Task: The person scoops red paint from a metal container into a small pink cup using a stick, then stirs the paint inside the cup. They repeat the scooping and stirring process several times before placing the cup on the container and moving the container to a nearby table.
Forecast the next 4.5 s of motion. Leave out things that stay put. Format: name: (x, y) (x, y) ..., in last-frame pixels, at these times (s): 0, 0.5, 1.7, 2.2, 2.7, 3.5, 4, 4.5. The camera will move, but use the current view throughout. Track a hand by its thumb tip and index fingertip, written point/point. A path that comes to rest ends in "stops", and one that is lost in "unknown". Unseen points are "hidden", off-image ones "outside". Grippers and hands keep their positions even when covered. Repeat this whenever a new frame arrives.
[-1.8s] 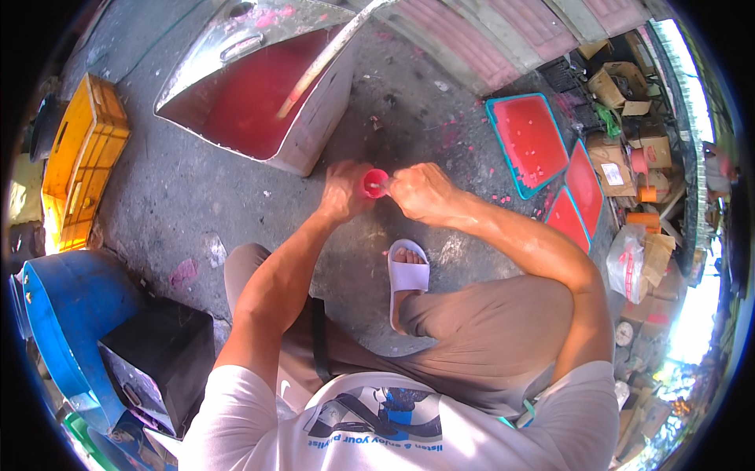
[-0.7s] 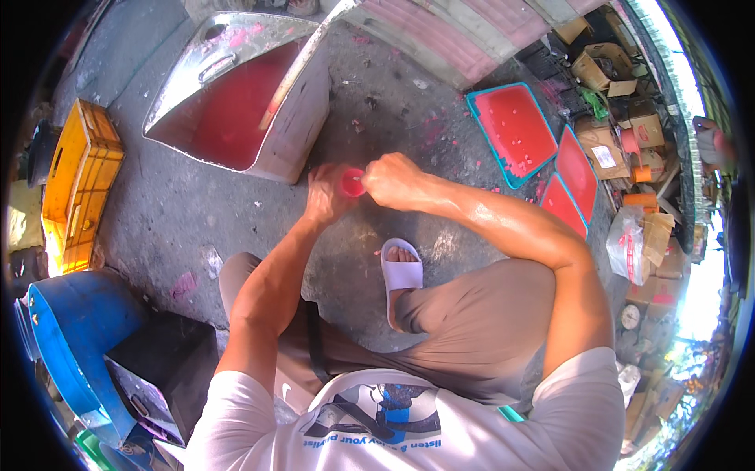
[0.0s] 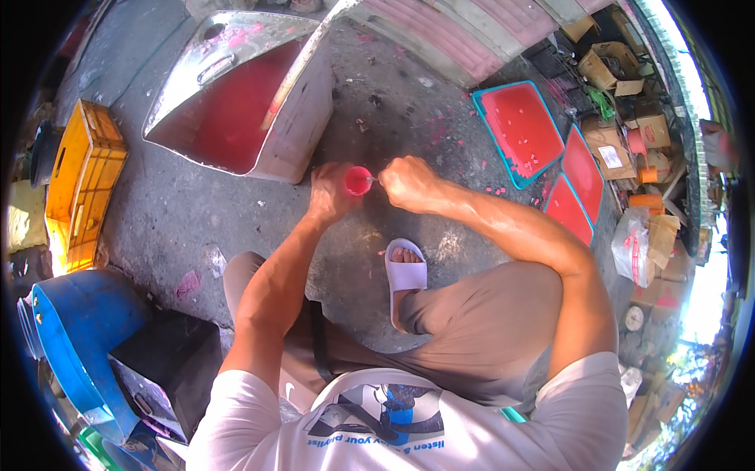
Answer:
right hand: (392, 191)/(393, 190) (389, 173)/(385, 173) (385, 204)/(388, 201) (383, 194)/(388, 194) (374, 195)/(380, 193) (378, 196)/(384, 193) (380, 198)/(386, 194) (386, 195)/(391, 193)

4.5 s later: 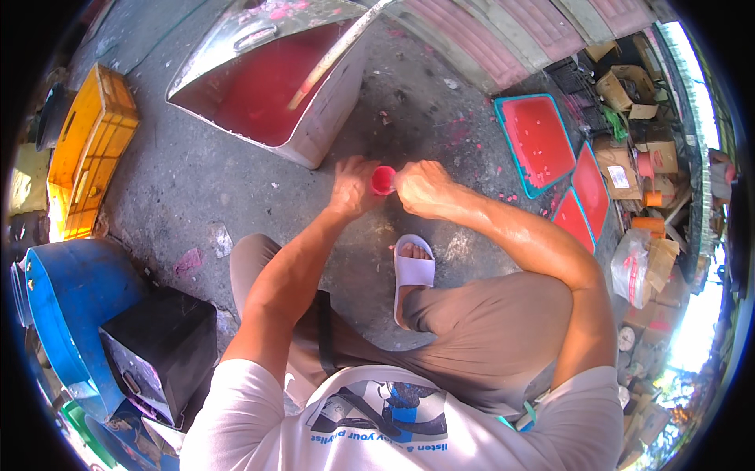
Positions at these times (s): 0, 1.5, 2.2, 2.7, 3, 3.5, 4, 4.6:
small pink plastic cup: (383, 180) (384, 180) (388, 183) (399, 189) (377, 201) (324, 215) (289, 209) (272, 156)
thin red-tipped stick: hidden (398, 173) (399, 173) (403, 169) (388, 184) (332, 189) (314, 167) (301, 10)
left hand: (385, 193)/(380, 166) (379, 196)/(380, 168) (383, 197)/(384, 170) (397, 212)/(391, 172) (376, 228)/(368, 180) (330, 234)/(315, 196) (299, 228)/(275, 183) (289, 197)/(241, 112)
right hand: (405, 189)/(410, 188) (412, 184)/(419, 184) (409, 181)/(419, 180) (415, 166)/(417, 159) (394, 174)/(398, 171) (346, 183)/(346, 176) (337, 166)/(342, 154) (352, 3)/(359, 23)

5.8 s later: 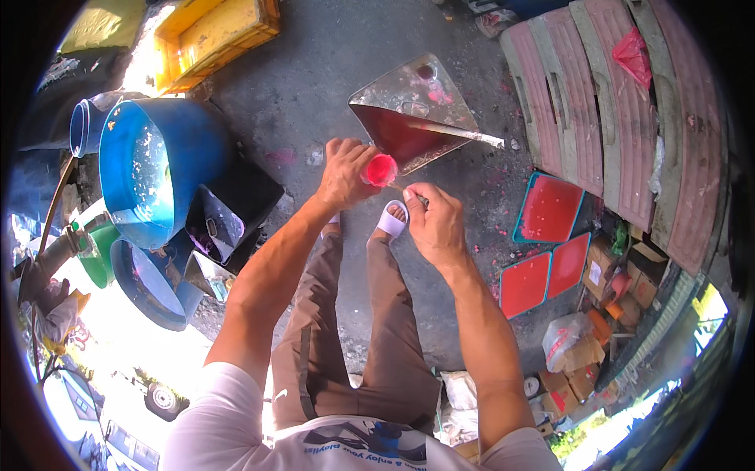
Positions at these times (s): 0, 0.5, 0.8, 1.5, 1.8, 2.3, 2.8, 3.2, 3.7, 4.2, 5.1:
small pink plastic cup: (380, 171) (386, 168) (390, 163) (392, 155) (380, 148) (375, 138) (377, 142) (377, 145) stops
thin red-tipped stick: (396, 187) (406, 187) (414, 173) (424, 176) (457, 165) (431, 148) (414, 138) (434, 161) (448, 126) (420, 92) (409, 99)
long pale stirring paddle: (457, 132) (457, 132) (457, 132) (457, 132) (457, 132) (457, 132) (457, 132) (457, 132) (457, 132) (457, 132) (418, 154)
left hand: (376, 187)/(379, 153) (380, 184)/(384, 151) (385, 177)/(386, 144) (390, 170)/(390, 138) (385, 164)/(376, 133) (387, 152)/(371, 124) (384, 159)/(373, 126) (384, 162)/(374, 130) stops
right hand: (408, 192)/(412, 188) (410, 189)/(411, 185) (422, 181)/(422, 177) (439, 184)/(439, 182) (485, 187)/(481, 182) (418, 147)/(419, 152) (427, 148)/(431, 150) (453, 180)/(457, 185) (486, 161)/(487, 154) (458, 98)/(465, 91) (429, 174)/(429, 174)

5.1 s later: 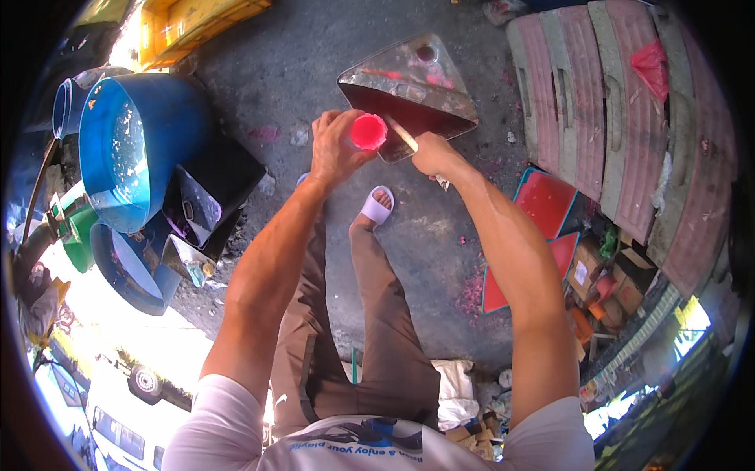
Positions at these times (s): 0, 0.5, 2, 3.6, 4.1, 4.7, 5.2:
long pale stirring paddle: (409, 140) hidden (439, 120) (393, 158) (429, 135) (419, 138) (409, 138)
right hand: (420, 163)/(420, 162) (445, 135)/(448, 134) (441, 140)/(445, 133) (384, 188)/(398, 173) (466, 171)/(463, 162) (431, 168)/(437, 162) (413, 179)/(425, 166)

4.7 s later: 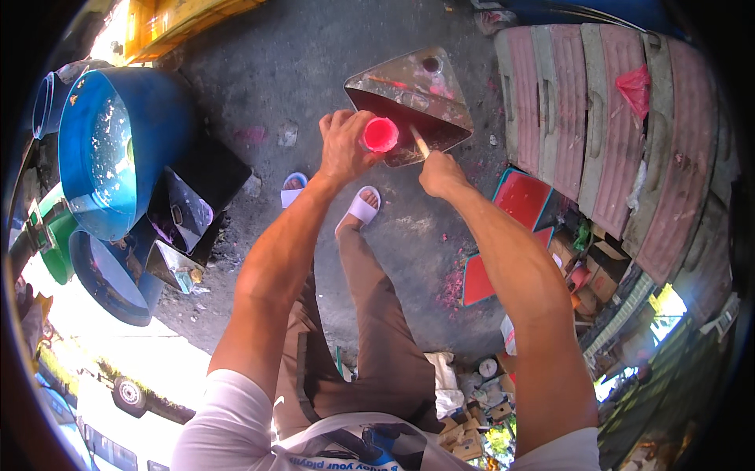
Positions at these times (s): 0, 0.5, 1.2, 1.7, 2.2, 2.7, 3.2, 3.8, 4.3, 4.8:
small pink plastic cup: (380, 135) (377, 138) (365, 138) (367, 137) (364, 138) (362, 140) (371, 137) (373, 137) (373, 136) (368, 135)
long pale stirring paddle: (422, 145) (411, 145) (400, 123) (409, 138) (419, 123) (412, 139) (394, 139) (425, 126) (434, 123) (408, 140)
left hand: (380, 152)/(377, 119) (376, 158)/(374, 122) (366, 156)/(363, 119) (368, 155)/(364, 122) (364, 156)/(362, 120) (363, 159)/(359, 121) (372, 154)/(368, 120) (368, 157)/(364, 132) (368, 153)/(363, 129) (362, 150)/(358, 126)
right hand: (428, 172)/(432, 166) (411, 182)/(420, 169) (403, 147)/(407, 140) (424, 162)/(422, 159) (420, 148)/(423, 143) (429, 166)/(428, 162) (406, 162)/(404, 163) (424, 150)/(421, 149) (435, 141)/(432, 142) (421, 159)/(419, 154)

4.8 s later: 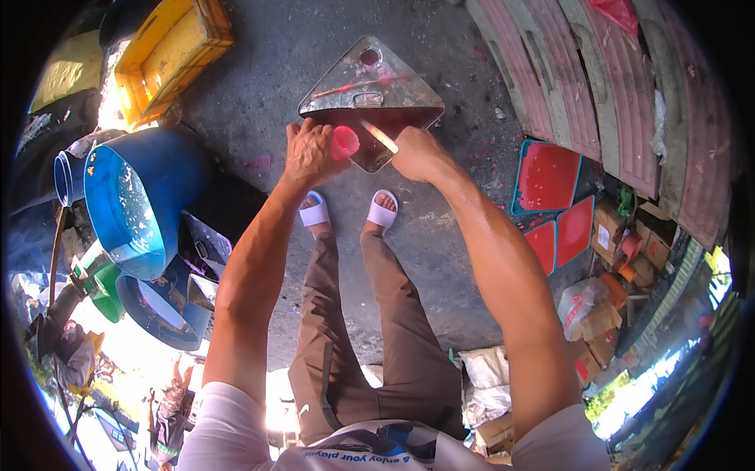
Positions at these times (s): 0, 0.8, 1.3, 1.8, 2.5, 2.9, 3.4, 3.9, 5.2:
small pink plastic cup: (343, 144) (347, 132) stops
long pale stirring paddle: (382, 138) (410, 125) (399, 132) (384, 137) (416, 115) (413, 114) (387, 129) (406, 114) (383, 121)
left hand: (341, 160)/(332, 138) (348, 150)/(336, 125) (346, 143)/(336, 124) (344, 143)/(334, 124) (348, 151)/(336, 120) (346, 150)/(333, 120) stops
right hand: (400, 154)/(399, 149) (417, 147)/(418, 146) (412, 147)/(409, 147) (395, 146)/(395, 146) (412, 138)/(412, 139) (408, 142)/(408, 140) (400, 142)/(397, 141) stops

